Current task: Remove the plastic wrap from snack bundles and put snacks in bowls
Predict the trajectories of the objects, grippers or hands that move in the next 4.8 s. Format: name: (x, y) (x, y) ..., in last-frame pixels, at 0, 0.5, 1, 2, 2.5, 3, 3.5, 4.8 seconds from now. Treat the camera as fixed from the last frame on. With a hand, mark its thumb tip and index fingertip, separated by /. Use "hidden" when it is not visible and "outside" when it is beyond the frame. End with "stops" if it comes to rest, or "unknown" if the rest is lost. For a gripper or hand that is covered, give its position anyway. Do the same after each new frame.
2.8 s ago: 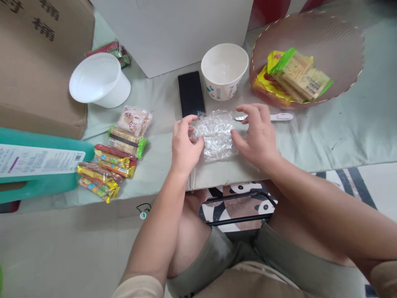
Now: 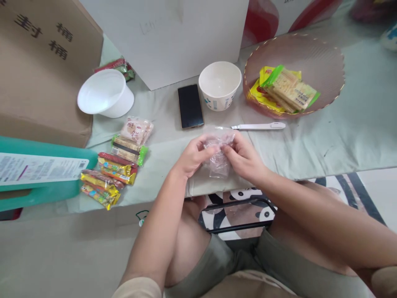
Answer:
clear plastic wrap: (218, 152) (214, 159) (210, 153) (186, 124) hidden hidden hidden hidden
pink and white snack bundle: (136, 131) (136, 131) (136, 131) (136, 131) (136, 131) (136, 131) (136, 131) (214, 127)
clear plastic wrap: (136, 131) (136, 131) (136, 131) (136, 131) (136, 131) (136, 131) (136, 131) (214, 127)
left hand: (217, 145)/(220, 143) (214, 147)/(211, 137) (209, 138)/(205, 150) (191, 123)/(181, 122) (216, 94)/(218, 93) unknown
right hand: (220, 145)/(218, 144) (216, 149)/(206, 149) (213, 147)/(221, 153) (216, 139)/(210, 132) (217, 146)/(210, 146) (213, 145)/(207, 147) (212, 157)/(212, 161) unknown

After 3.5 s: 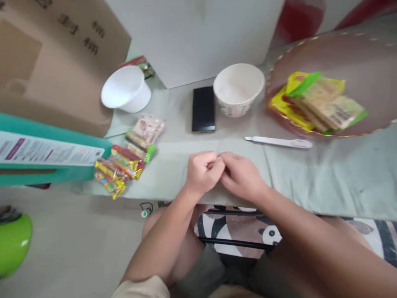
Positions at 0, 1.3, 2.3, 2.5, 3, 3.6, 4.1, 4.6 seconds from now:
pink and white snack bundle: (149, 128) (224, 138) (217, 134) (219, 135) (224, 138) stops
clear plastic wrap: (149, 128) (224, 138) (217, 134) (219, 135) (224, 138) stops
white utility knife: (279, 142) hidden (257, 149) (247, 154) (235, 152) (242, 158) (260, 163) (271, 148)
left hand: (218, 159)/(202, 171) (200, 154)/(205, 149) (217, 147)/(209, 120) (220, 147)/(210, 123) (224, 153)/(220, 128) stops

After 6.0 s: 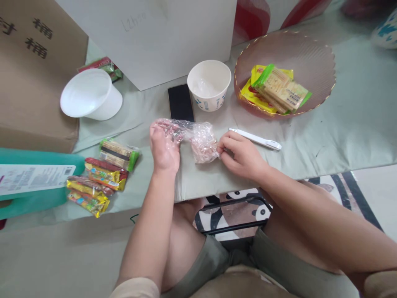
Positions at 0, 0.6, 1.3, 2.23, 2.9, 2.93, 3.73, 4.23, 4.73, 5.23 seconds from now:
pink and white snack bundle: (203, 142) (205, 149) (199, 150) (198, 150) (204, 151) stops
clear plastic wrap: (190, 133) (196, 140) (194, 143) (191, 140) (185, 139) (185, 139) (181, 135) (185, 139) (184, 144) (203, 170)
left hand: (159, 125)/(164, 123) (193, 131)/(184, 128) (186, 130)/(182, 136) (182, 130)/(178, 133) (155, 129)/(149, 135) (155, 131)/(148, 135) (136, 124)/(143, 135) (157, 137)/(144, 132) (154, 129)/(146, 133) (187, 131)/(181, 127)
right hand: (222, 152)/(220, 156) (225, 148)/(222, 149) (211, 167)/(205, 156) (212, 173)/(207, 166) (225, 149)/(229, 160) (226, 147)/(231, 159) (226, 155)/(227, 152) (237, 139)/(237, 138) (239, 140)/(250, 139) (225, 152)/(224, 155)

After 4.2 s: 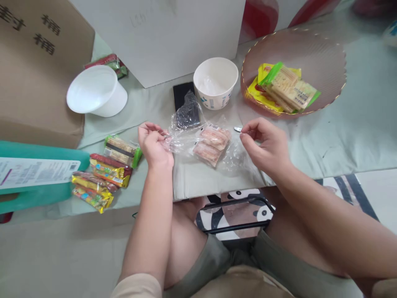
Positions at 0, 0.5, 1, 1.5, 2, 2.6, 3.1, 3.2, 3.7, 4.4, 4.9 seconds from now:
pink and white snack bundle: (212, 144) (212, 144) (212, 144) (220, 140) (220, 140) (221, 142) (226, 145) (227, 144) (237, 126) (221, 133) (226, 118)
clear plastic wrap: (190, 137) (189, 141) (208, 168) (210, 167) (208, 165) (205, 168) (209, 170) (208, 169) (211, 165) (207, 169) (205, 162)
left hand: (162, 135)/(149, 129) (160, 126)/(151, 130) (192, 129)/(186, 125) (211, 159)/(199, 139) (207, 151)/(197, 156) (197, 150)/(186, 159) (189, 155)/(183, 164) (189, 154)/(182, 162) (179, 138)/(179, 140) (181, 136)/(177, 148) (163, 132)/(162, 142)
right hand: (243, 138)/(243, 137) (247, 137)/(257, 138) (231, 150)/(229, 154) (222, 164)/(214, 144) (221, 161)/(212, 142) (227, 159)/(212, 142) (228, 158)/(220, 137) (229, 157)/(221, 135) (236, 135)/(236, 117) (222, 144)/(225, 123) (229, 131)/(235, 109)

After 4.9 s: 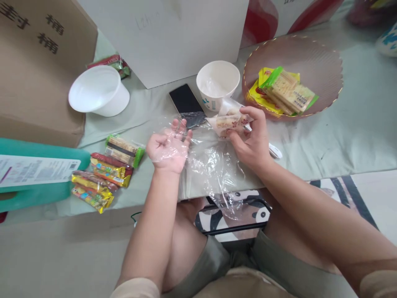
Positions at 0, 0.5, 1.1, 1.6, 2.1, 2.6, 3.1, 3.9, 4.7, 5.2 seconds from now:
pink and white snack bundle: (228, 119) (241, 115) (239, 122) (231, 128) (302, 86) (306, 89) stops
clear plastic wrap: (208, 161) (205, 155) (201, 154) (198, 153) (205, 147) (193, 148) (205, 144) (215, 151) (225, 146) (215, 154)
left hand: (167, 132)/(166, 142) (158, 134)/(157, 142) (158, 135)/(156, 142) (157, 134)/(156, 138) (160, 133)/(159, 140) (148, 135)/(144, 140) (153, 144)/(145, 134) (184, 175)/(186, 178) (179, 160)/(179, 161) (170, 145)/(169, 147)
right hand: (231, 132)/(238, 110) (241, 129)/(246, 108) (250, 116)/(250, 102) (253, 116)/(246, 101) (312, 90)/(327, 67) (218, 193)/(203, 169) (237, 173)/(229, 165) (250, 176)/(232, 156) (279, 134)/(272, 141) (265, 139)/(265, 128)

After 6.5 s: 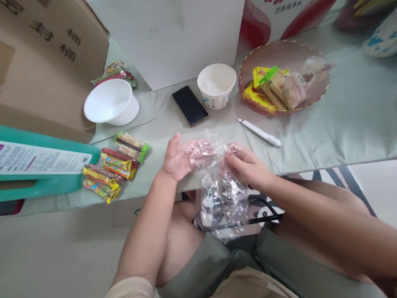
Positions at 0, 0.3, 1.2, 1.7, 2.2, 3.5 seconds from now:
clear plastic wrap: (218, 180) (226, 134) (221, 142) (223, 152) (216, 150) (215, 129)
left hand: (182, 130)/(203, 145) (176, 120)/(201, 116) (211, 140)/(211, 132) (202, 143)/(206, 140) (205, 142)/(200, 125) (193, 136)/(192, 135)
right hand: (219, 160)/(225, 160) (232, 141)/(228, 136) (229, 137)/(220, 135) (242, 136)/(236, 144) (228, 142)/(233, 120) (228, 145)/(231, 145)

